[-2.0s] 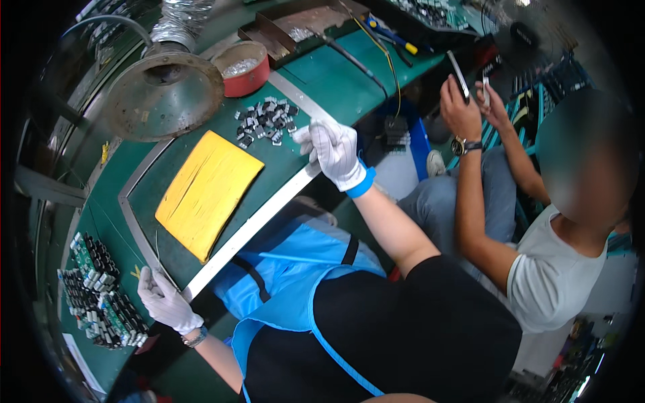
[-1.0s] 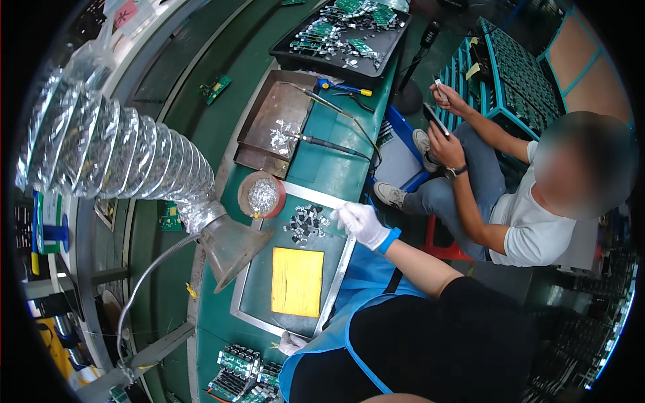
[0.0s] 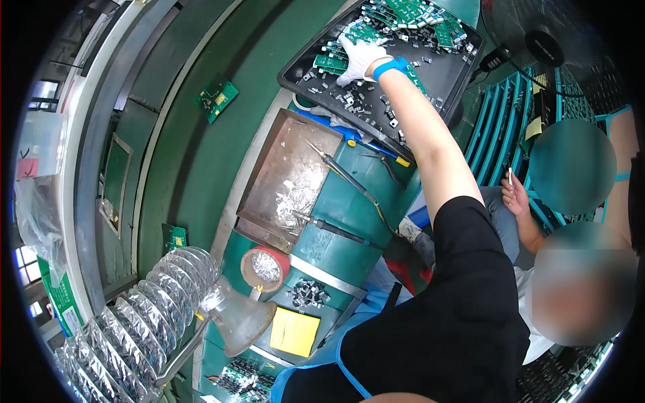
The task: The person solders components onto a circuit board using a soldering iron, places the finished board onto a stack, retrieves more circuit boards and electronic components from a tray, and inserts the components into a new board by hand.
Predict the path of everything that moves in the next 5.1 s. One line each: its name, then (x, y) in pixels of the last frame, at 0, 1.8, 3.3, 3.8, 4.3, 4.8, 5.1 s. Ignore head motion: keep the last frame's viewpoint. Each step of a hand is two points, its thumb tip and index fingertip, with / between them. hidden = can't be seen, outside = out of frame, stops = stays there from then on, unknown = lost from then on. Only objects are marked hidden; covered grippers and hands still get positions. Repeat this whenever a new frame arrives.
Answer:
bunch of green circuit boards: (358, 38) (347, 308) (234, 324) (245, 322) hidden hidden hidden
right hand: (337, 79)/(343, 35) (352, 319)/(347, 295) (318, 321)/(300, 306) (403, 122)/(424, 98) (403, 81)/(421, 70) (374, 37)/(376, 27) (355, 51)/(365, 37)

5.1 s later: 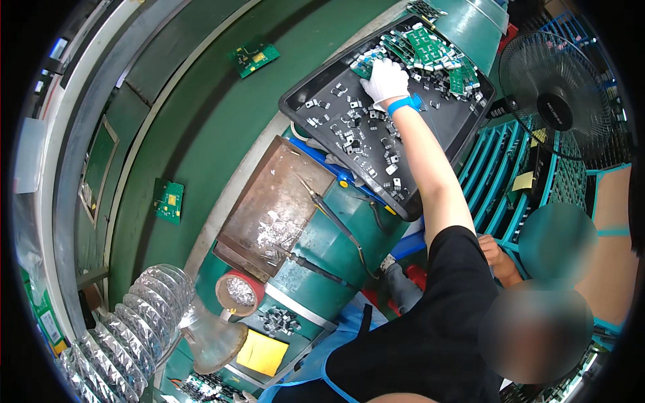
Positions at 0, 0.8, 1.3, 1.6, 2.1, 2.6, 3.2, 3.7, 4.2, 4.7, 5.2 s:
green circuit board: hidden hidden (407, 95) (405, 143) (262, 374) (227, 369) (212, 362) stops
green circuit board: hidden hidden hidden hidden hidden (258, 352) (272, 350) (274, 357) (238, 367) stops
green circuit board: hidden hidden hidden (436, 147) (285, 350) (255, 345) (274, 344) (276, 350) (265, 353) (266, 336) (281, 336)
left hand: (222, 371)/(210, 372) (239, 371)/(230, 369) (239, 380)/(234, 374) (240, 370)/(232, 363) (268, 363)/(273, 354) (236, 360)/(233, 355) (220, 355)/(210, 353) (276, 362)/(268, 354) (233, 375)/(227, 371) (272, 361)/(243, 362) (246, 369)/(230, 363)
right hand: (364, 80)/(377, 68) (370, 96)/(381, 73) (390, 107)/(396, 101) (427, 142)/(412, 134) (279, 371)/(277, 353) (249, 353)/(256, 343) (270, 351)/(272, 340) (279, 358)/(268, 344) (271, 362)/(265, 346) (272, 342)/(264, 329) (288, 342)/(279, 330)

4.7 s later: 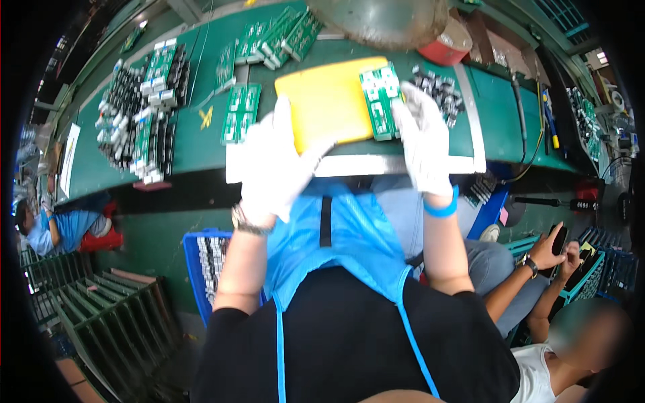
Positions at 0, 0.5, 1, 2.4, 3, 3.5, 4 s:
yellow rectangular pad: (331, 103) (342, 81) (371, 41) (368, 51) stops
green circuit board: (383, 102) (406, 120) (360, 106) (344, 120) stops
black transistor with metal tab: hidden hidden hidden (370, 81) (331, 89) (325, 94) (325, 99)
black transistor with metal tab: hidden hidden hidden (475, 114) (363, 95) (358, 89) (357, 92)
left hand: (331, 140)/(282, 99) (299, 88)/(283, 65) (330, 30)/(308, 6) (365, 86)/(372, 70) (331, 88)/(327, 79) (321, 95)/(320, 81) (316, 101)/(317, 91)
right hand: (396, 107)/(404, 89) (418, 128)/(427, 107) (375, 111)/(384, 93) (479, 119)/(483, 102) (376, 110)/(374, 101) (373, 99)/(367, 88) (373, 103)/(366, 92)

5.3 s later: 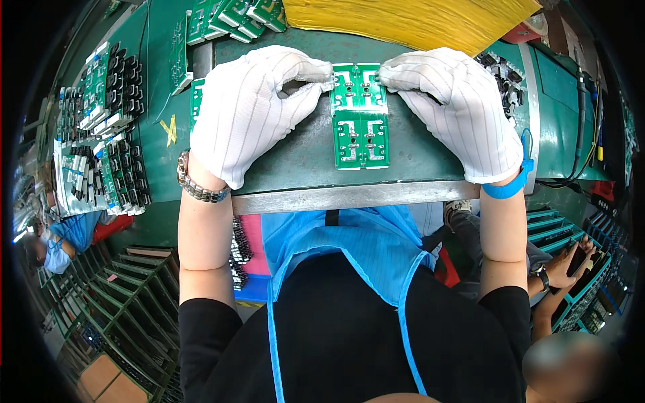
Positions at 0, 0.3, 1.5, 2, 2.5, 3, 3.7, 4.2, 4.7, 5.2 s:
black transistor with metal tab: (329, 80) (327, 82) hidden (319, 95) stops
black transistor with metal tab: (384, 78) (380, 79) hidden (392, 93) stops
black transistor with metal tab: hidden hidden hidden hidden hidden (316, 132) (331, 110) (332, 111) (325, 109) (320, 115)
black transistor with metal tab: hidden hidden hidden (525, 121) (461, 136) (402, 114) (383, 112) (382, 113) (389, 111) (393, 114)
left hand: (314, 87)/(318, 73) (315, 86)/(318, 74) (408, 107)/(412, 83) (493, 106)/(472, 90) (323, 124)/(317, 112) (302, 147)/(308, 135) (301, 123)/(323, 108) (297, 133)/(329, 107) (308, 121)/(327, 105) (480, 150)/(481, 119)
right hand: (405, 92)/(395, 78) (403, 94)/(391, 79) (515, 116)/(527, 102) (527, 117)/(532, 107) (474, 144)/(477, 110) (424, 129)/(416, 114) (404, 125)/(393, 110) (405, 126)/(393, 112) (410, 127)/(398, 111) (499, 131)/(516, 107)

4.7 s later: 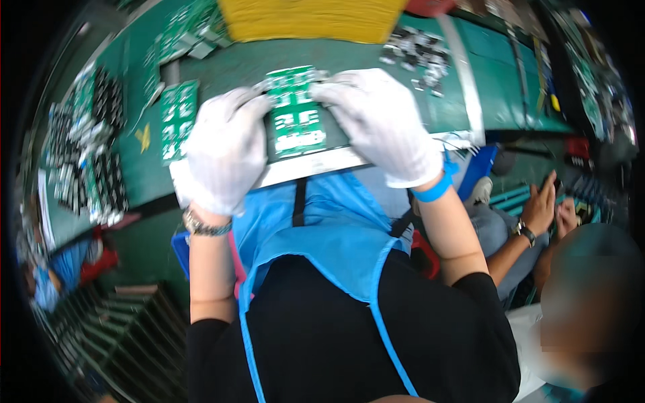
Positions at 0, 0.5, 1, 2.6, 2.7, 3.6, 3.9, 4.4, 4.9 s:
black transistor with metal tab: hidden (432, 77) (436, 93) (324, 113) stops
left hand: (255, 114)/(268, 96) (416, 113)/(410, 85) (407, 106)/(405, 96) (270, 135)/(271, 119) (271, 136)/(271, 119) (263, 137)/(272, 119) stops
right hand: (343, 104)/(329, 91) (437, 97)/(446, 70) (437, 99)/(438, 71) (347, 121)/(332, 107) (347, 122)/(332, 108) (345, 122)/(332, 109) stops

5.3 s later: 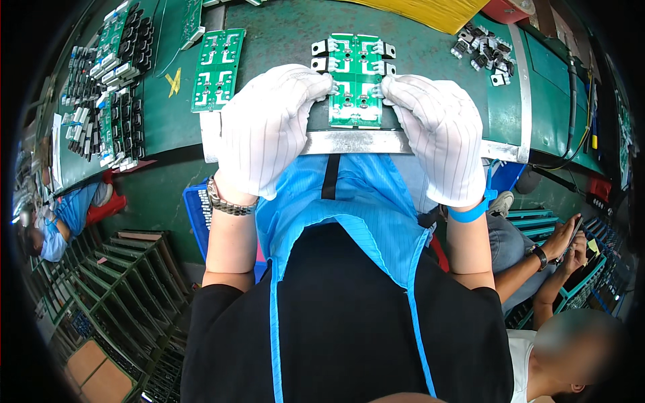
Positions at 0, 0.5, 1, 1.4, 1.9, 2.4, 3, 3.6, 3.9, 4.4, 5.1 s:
green circuit board: (355, 80) (355, 80) (355, 80) (364, 59) (379, 56) (379, 56) (379, 56) (361, 59) stops
black transistor with metal tab: (330, 88) (328, 88) (328, 89) (333, 69) stops
black transistor with metal tab: (382, 91) (382, 91) (380, 92) (388, 67) hidden hidden (399, 64) stops
black transistor with metal tab: hidden hidden hidden hidden hidden hidden (320, 55) (328, 91) (342, 91) stops
black transistor with metal tab: hidden hidden hidden hidden hidden hidden (454, 88) (400, 84) (397, 84) stops
left hand: (315, 98)/(328, 83) (309, 103)/(323, 88) (309, 98)/(322, 85) (319, 83)/(333, 68) (418, 77)/(422, 37) (445, 47)/(442, 36) (303, 69)/(310, 46) (318, 97)/(333, 75) (332, 101)/(334, 73) (325, 109)/(338, 83) (329, 109)/(341, 93)
right hand: (399, 107)/(390, 88) (398, 109)/(389, 89) (396, 108)/(386, 86) (403, 86)/(394, 68) (488, 77)/(508, 71) (485, 94)/(493, 80) (457, 103)/(466, 88) (414, 94)/(409, 77) (411, 97)/(407, 79) (415, 98)/(405, 79) (413, 98)/(401, 82)

